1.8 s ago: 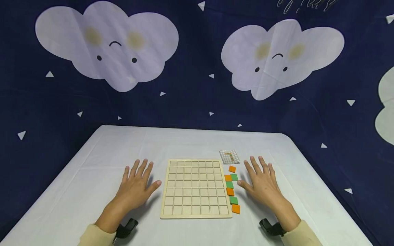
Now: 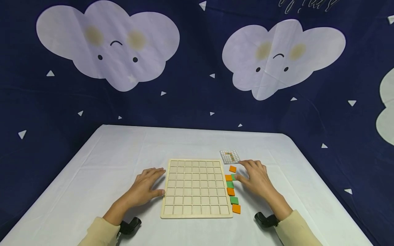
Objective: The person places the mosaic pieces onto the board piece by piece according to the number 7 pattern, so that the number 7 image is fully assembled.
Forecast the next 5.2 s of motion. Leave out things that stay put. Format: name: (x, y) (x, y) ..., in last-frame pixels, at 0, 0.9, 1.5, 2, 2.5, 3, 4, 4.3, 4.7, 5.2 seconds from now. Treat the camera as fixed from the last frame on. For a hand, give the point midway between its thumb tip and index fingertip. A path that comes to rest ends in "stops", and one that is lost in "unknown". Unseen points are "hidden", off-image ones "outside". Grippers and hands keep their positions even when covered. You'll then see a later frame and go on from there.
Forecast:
orange square mosaic tile: (233, 169) (233, 169) (233, 169) (232, 169) (232, 169) (233, 168) (233, 168) (231, 167) (225, 167) (214, 169)
right hand: (238, 170) (235, 168) (235, 168) (234, 169) (234, 169) (234, 169) (234, 168) (232, 168) (227, 168) (215, 170)

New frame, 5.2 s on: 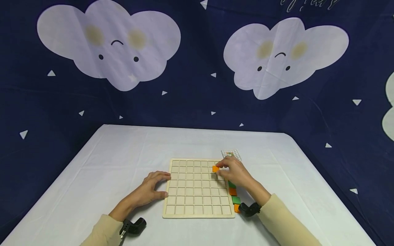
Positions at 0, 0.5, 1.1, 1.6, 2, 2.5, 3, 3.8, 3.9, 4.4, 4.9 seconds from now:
orange square mosaic tile: (215, 169) (205, 170) (196, 169) (193, 168) (192, 168) stops
right hand: (217, 170) (207, 171) (197, 169) (193, 168) (192, 168) (191, 169) (191, 171) (191, 170) (191, 169) (196, 167) (208, 165)

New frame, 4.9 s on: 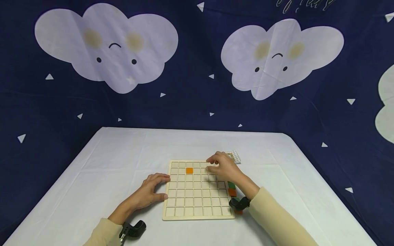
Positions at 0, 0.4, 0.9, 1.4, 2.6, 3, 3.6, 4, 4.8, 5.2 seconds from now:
green square mosaic tile: hidden hidden hidden hidden (237, 178) (238, 178) (238, 178) (236, 176) (220, 172) (213, 171)
right hand: (207, 166) (215, 167) (227, 171) (235, 174) (239, 179) (239, 179) (240, 178) (238, 176) (222, 173) (214, 172)

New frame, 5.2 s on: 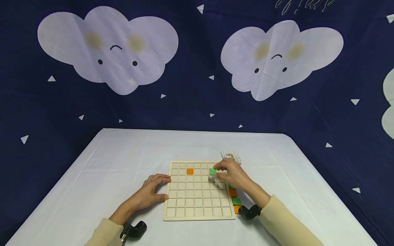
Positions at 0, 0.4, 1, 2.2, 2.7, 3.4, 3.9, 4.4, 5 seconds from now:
green square mosaic tile: (213, 172) (205, 171) (199, 169) (197, 171) stops
right hand: (214, 173) (207, 172) (201, 170) (198, 171) (198, 172) (198, 172) (199, 170) (203, 171) (211, 171)

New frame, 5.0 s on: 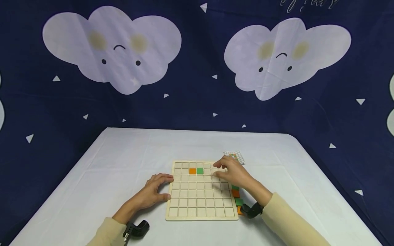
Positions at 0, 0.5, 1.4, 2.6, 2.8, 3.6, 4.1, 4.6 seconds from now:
right hand: (214, 171) (222, 174) (234, 189) (235, 194) (236, 194) (231, 192) stops

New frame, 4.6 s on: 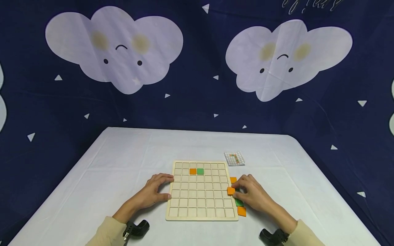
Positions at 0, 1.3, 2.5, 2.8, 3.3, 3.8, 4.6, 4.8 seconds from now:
orange square mosaic tile: (231, 191) (213, 170) (208, 170) stops
right hand: (233, 192) (215, 171) (210, 171) (209, 172) (209, 173) (209, 173) (217, 171) (219, 172)

